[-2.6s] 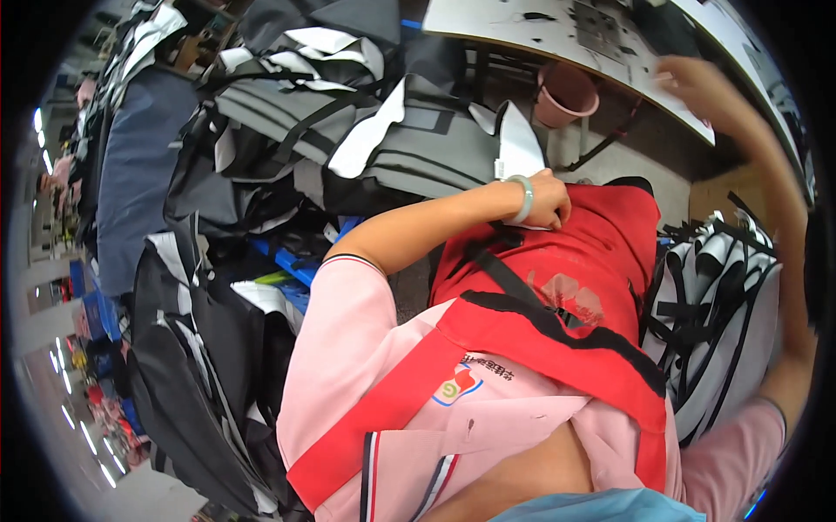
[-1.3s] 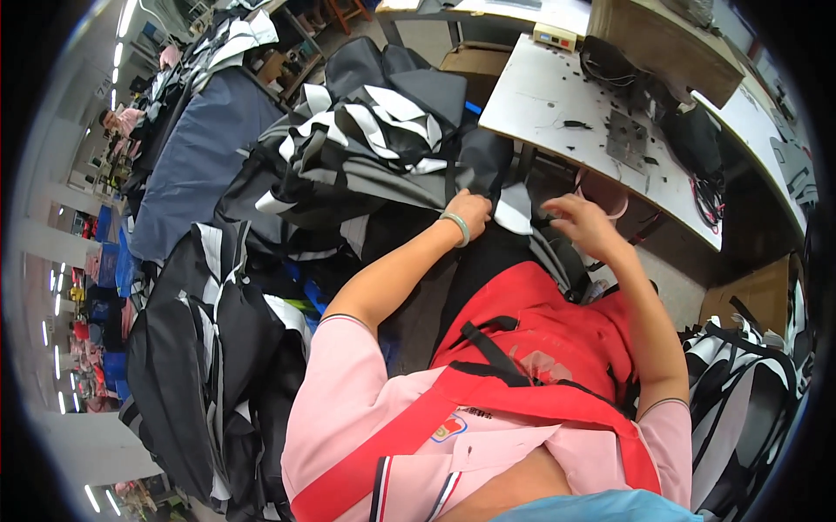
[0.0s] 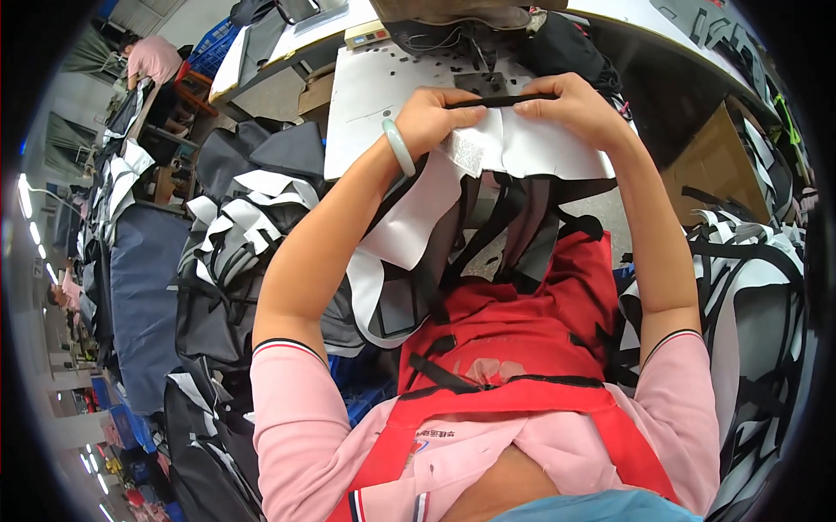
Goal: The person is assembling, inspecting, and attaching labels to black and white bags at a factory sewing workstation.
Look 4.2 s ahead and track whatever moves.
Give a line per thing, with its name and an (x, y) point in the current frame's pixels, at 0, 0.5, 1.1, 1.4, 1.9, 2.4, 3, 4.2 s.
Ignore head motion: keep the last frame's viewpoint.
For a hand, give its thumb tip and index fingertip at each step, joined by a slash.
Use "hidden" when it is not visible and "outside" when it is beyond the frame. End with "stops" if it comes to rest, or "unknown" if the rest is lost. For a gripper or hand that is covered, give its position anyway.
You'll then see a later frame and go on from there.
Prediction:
black and white bag panel: (549, 189) (542, 163) (540, 159) (545, 158) (480, 257) (484, 252) (547, 261) (564, 172)
black and white bag panel: (405, 248) (408, 219) (408, 207) (401, 222) (303, 301) (294, 305) (358, 330) (413, 207)
left hand: (483, 114)/(480, 107) (478, 93)/(477, 89) (473, 81)/(474, 74) (448, 93)/(442, 84) (450, 186)/(459, 186) (389, 289)/(387, 278) (475, 238)/(463, 246) (486, 88)/(487, 90)
right hand: (520, 113)/(520, 108) (508, 90)/(510, 87) (507, 79)/(505, 73) (530, 69)/(536, 82) (471, 277)/(448, 252) (515, 272)/(502, 258) (509, 243)/(509, 222) (545, 104)/(544, 99)

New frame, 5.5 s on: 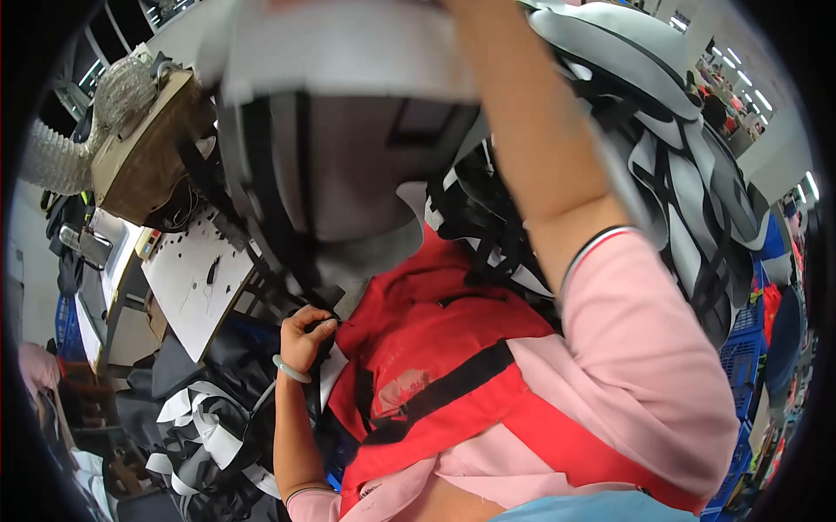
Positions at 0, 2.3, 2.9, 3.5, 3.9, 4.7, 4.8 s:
black and white bag panel: (346, 144) (371, 274) stops
black and white bag panel: (327, 372) (250, 433) (272, 434) (288, 365) (265, 455) (255, 236) (257, 229)
black and white bag panel: hidden (209, 469) (216, 480) (208, 480) (208, 480) (248, 347) (245, 342)
left hand: (333, 325)/(330, 321) (347, 344)/(329, 320) (275, 447)/(264, 432) (290, 375)/(287, 367) (271, 305)/(272, 315) (230, 235)/(232, 227) (227, 231)/(228, 224)
right hand: (257, 8)/(283, 10) (303, 179)/(278, 182) (311, 327)/(304, 332) (309, 221)/(297, 223) (288, 303)/(250, 291) (249, 211)/(252, 211) (246, 208)/(248, 208)

